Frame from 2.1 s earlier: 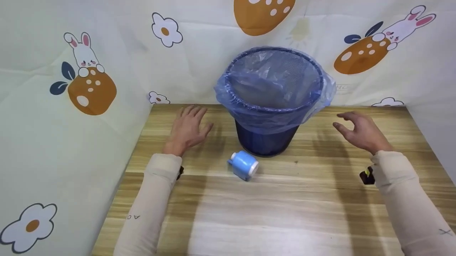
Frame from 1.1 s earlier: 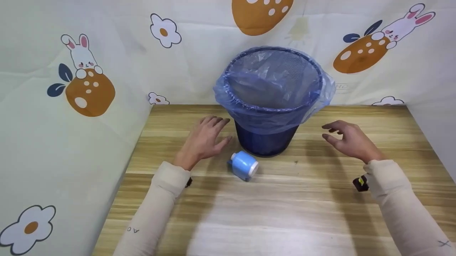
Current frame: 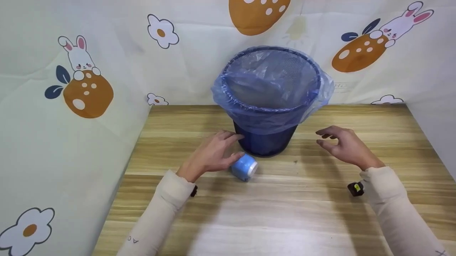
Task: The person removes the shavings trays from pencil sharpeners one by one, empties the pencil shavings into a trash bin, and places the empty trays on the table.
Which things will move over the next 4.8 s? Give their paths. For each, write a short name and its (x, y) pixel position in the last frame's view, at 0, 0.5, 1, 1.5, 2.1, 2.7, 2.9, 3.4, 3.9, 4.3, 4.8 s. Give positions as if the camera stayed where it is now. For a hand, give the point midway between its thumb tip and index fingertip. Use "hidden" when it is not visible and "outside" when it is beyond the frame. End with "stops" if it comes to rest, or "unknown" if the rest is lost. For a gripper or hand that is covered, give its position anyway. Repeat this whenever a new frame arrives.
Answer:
blue pencil sharpener: (243, 166) (243, 166) (243, 166) (245, 167) (245, 168) (245, 167) (245, 168) (245, 168) (246, 166) (250, 166) (258, 165)
left hand: (240, 148) (246, 158) (249, 166) (248, 169) (247, 170) (247, 170) (248, 170) (248, 170) (249, 169) (253, 167) (261, 168)
right hand: (314, 140) (314, 144) (310, 150) (308, 155) (303, 155) (300, 158) (299, 159) (296, 161) (292, 164) (285, 167) (276, 171)

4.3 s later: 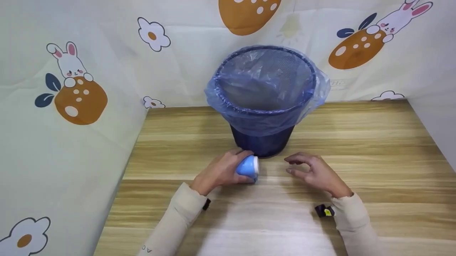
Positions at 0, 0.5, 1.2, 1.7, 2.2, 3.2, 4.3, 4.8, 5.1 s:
blue pencil sharpener: (247, 168) (255, 168) (262, 171) (262, 171) (262, 171) (262, 169) (258, 168) (255, 167) (253, 167)
left hand: (250, 170) (258, 170) (265, 173) (265, 173) (265, 173) (265, 170) (260, 169) (258, 169) (257, 169)
right hand: (283, 169) (274, 173) (264, 179) (264, 180) (264, 179) (266, 174) (270, 174) stops

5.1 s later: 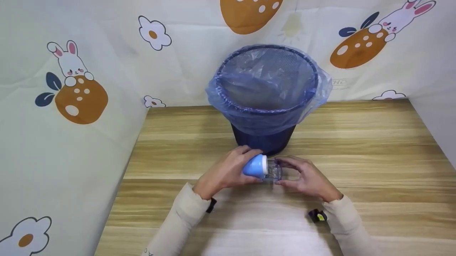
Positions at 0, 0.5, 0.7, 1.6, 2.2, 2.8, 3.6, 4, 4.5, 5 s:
blue pencil sharpener: (254, 166) (251, 166) (251, 166) (249, 167) (248, 169) (249, 170) stops
clear plastic shavings tray: (272, 170) (273, 169) (275, 169) (283, 165) (287, 164) (289, 165) (290, 164) (292, 164) (295, 162) (296, 162)
pile of pencil shavings: hidden (272, 170) (273, 169) (281, 166) (285, 165) (287, 165) (288, 165) (289, 164) (291, 163) (293, 163)
left hand: (258, 169) (254, 168) (254, 169) (252, 170) (251, 172) (252, 173) (253, 169) (254, 161) (251, 144) (250, 130)
right hand: (274, 174) (275, 173) (278, 172) (286, 168) (289, 167) (292, 168) (294, 168) (294, 167) (297, 165) (298, 166)

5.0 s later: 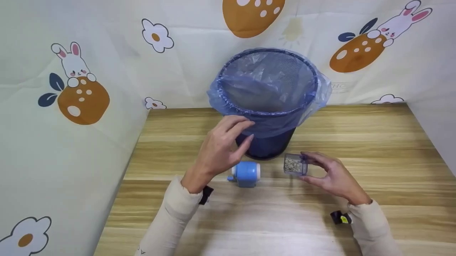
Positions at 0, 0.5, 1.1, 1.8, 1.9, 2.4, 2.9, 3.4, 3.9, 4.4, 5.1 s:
clear plastic shavings tray: (296, 164) (298, 163) (308, 158) (325, 140) (326, 138) (329, 120) (309, 99) (292, 87) (279, 84) stops
pile of pencil shavings: (293, 166) (295, 165) (305, 159) (321, 141) (322, 139) (323, 120) (303, 100) (288, 88) (276, 85) stops
left hand: (251, 132) (246, 114) (247, 117) stops
right hand: (298, 168) (302, 168) (312, 162) (330, 146) (331, 143) (335, 125) (315, 103) (297, 91) (285, 88) (280, 87) (281, 86)

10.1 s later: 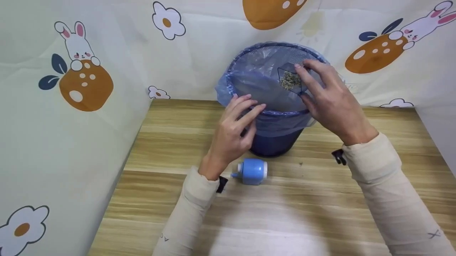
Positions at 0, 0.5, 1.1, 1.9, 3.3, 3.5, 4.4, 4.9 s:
clear plastic shavings tray: (292, 78) (292, 77) (292, 76) (291, 75) (293, 75) (292, 75) (293, 75) (303, 74)
pile of pencil shavings: (290, 80) (289, 81) (290, 82) (280, 96) hidden hidden hidden hidden
right hand: (297, 83) (296, 83) (297, 81) (297, 82) (299, 83) (300, 83) (302, 81) (311, 79)

